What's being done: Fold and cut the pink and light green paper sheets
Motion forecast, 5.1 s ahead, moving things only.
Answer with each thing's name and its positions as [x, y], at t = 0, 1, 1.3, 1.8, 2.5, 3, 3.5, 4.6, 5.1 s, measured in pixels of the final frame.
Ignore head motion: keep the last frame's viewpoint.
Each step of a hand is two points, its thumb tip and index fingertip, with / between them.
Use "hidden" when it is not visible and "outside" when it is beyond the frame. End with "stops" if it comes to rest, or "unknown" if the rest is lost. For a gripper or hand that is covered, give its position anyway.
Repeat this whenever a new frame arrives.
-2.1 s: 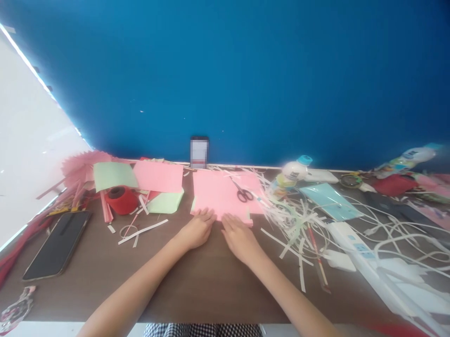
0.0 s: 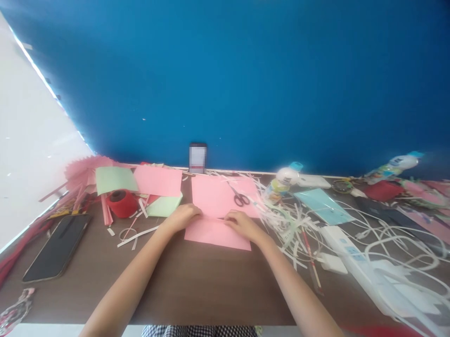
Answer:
pink paper sheet with pleats: [217, 231] [214, 230] [215, 232] [216, 231] [218, 226] [219, 228] [217, 219] [219, 215] [215, 217]
left hand: [201, 216]/[201, 219] [192, 220]/[195, 227] [203, 218]/[195, 224] [203, 218]/[204, 218] [206, 218]/[207, 218] [206, 218]/[208, 220] [209, 220]/[213, 221] [194, 216]/[200, 217] [202, 219]/[202, 220]
right hand: [227, 220]/[226, 225] [232, 229]/[229, 231] [226, 224]/[226, 224] [231, 224]/[232, 226] [238, 219]/[240, 220] [242, 219]/[241, 220] [221, 222]/[219, 222] [244, 223]/[235, 219] [225, 224]/[222, 226]

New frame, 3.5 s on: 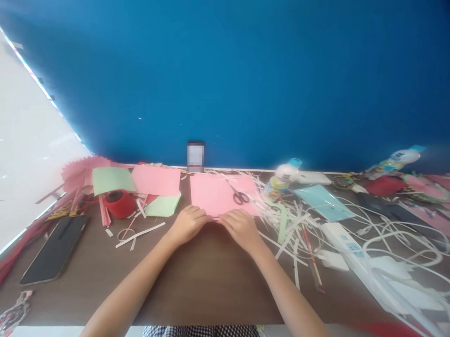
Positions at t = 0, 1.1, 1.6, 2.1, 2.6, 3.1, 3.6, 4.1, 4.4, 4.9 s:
left hand: [207, 219]/[212, 219] [193, 215]/[198, 216] [200, 218]/[201, 219] [202, 220]/[198, 222] [198, 218]/[192, 220] [196, 212]/[186, 218] [196, 209]/[184, 218] [195, 211]/[184, 216] [194, 211]/[186, 214] [201, 220]/[209, 215]
right hand: [220, 220]/[218, 221] [244, 221]/[234, 217] [224, 223]/[221, 224] [219, 223]/[222, 227] [237, 222]/[238, 226] [239, 218]/[243, 224] [239, 216]/[241, 214] [224, 220]/[217, 211] [215, 224]/[210, 213] [218, 227]/[218, 213]

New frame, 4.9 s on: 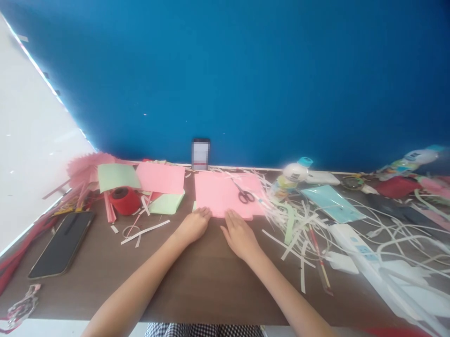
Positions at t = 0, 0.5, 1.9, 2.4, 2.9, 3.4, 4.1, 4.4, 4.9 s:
pink paper sheet with pleats: [222, 211] [223, 211] [220, 225] [219, 221] [219, 223] [218, 224] [223, 213] stops
left hand: [206, 219]/[213, 213] [216, 227]/[217, 212] [206, 215]/[206, 217] [194, 215]/[205, 219] [197, 222]/[200, 226] [204, 217]/[203, 211] [204, 213]/[203, 214] [214, 220]/[214, 214] [213, 217]/[214, 217]
right hand: [223, 226]/[223, 212] [229, 229]/[233, 215] [238, 219]/[236, 222] [242, 220]/[237, 223] [240, 226]/[240, 229] [237, 223]/[241, 227] [246, 214]/[245, 214] [246, 214]/[245, 215] [243, 218]/[241, 218]

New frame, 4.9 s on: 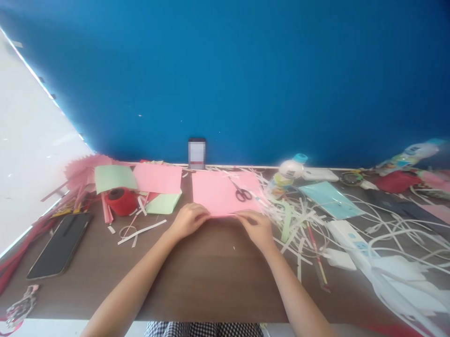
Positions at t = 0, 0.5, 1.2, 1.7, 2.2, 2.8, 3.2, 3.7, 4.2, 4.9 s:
pink paper sheet with pleats: [221, 212] [220, 213] [223, 217] [220, 215] [216, 222] [215, 226] [216, 221] [218, 219] [222, 225] [218, 231]
left hand: [208, 216]/[210, 216] [206, 214]/[208, 216] [211, 221]/[213, 220] [208, 217]/[212, 218] [211, 220]/[208, 221] [207, 222]/[205, 222] [205, 215]/[202, 209] [204, 211]/[200, 205] [205, 209]/[205, 201] [210, 210]/[212, 206]
right hand: [238, 216]/[236, 216] [238, 217]/[236, 218] [241, 216]/[239, 216] [232, 220]/[227, 215] [226, 221]/[224, 225] [230, 223]/[228, 231] [234, 222]/[231, 227] [235, 220]/[230, 221] [223, 219]/[222, 221] [214, 222]/[216, 225]

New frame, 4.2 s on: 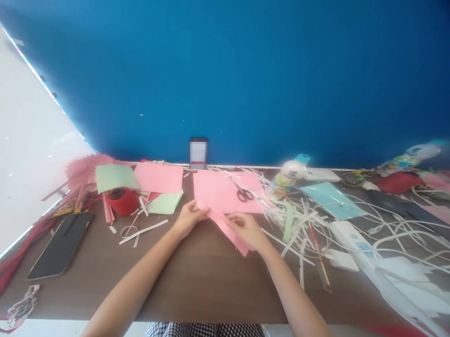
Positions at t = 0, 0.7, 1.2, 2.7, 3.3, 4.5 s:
pink paper sheet with pleats: [224, 226] [221, 231] [216, 225] [214, 224] [218, 208] [220, 216]
left hand: [207, 209]/[207, 201] [212, 210]/[213, 206] [208, 206]/[207, 202] [191, 194]/[193, 195] [195, 205]/[194, 200] [207, 219]/[216, 219]
right hand: [225, 220]/[224, 221] [216, 222]/[218, 226] [215, 227]/[217, 230] [219, 228]/[220, 231] [241, 214]/[240, 211] [231, 222]/[228, 225]

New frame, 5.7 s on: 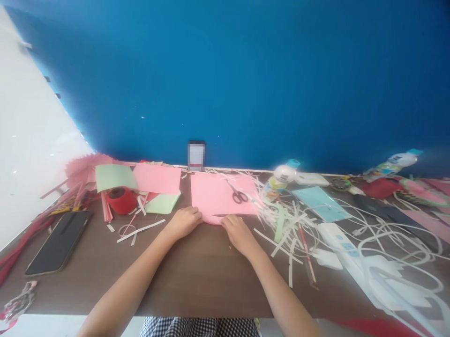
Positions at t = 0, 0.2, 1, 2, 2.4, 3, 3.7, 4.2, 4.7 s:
left hand: [201, 219]/[196, 221] [198, 221]/[191, 220] [195, 212]/[184, 217] [200, 216]/[199, 217] [205, 222]/[203, 216] [213, 222]/[209, 226] [204, 226]/[201, 229] [197, 218]/[194, 222] [200, 220]/[198, 223]
right hand: [227, 224]/[224, 227] [229, 224]/[233, 228] [239, 219]/[242, 227] [228, 220]/[226, 224] [228, 222]/[226, 227] [228, 221]/[228, 222] [237, 214]/[239, 205] [243, 211]/[243, 207] [224, 222]/[225, 227]

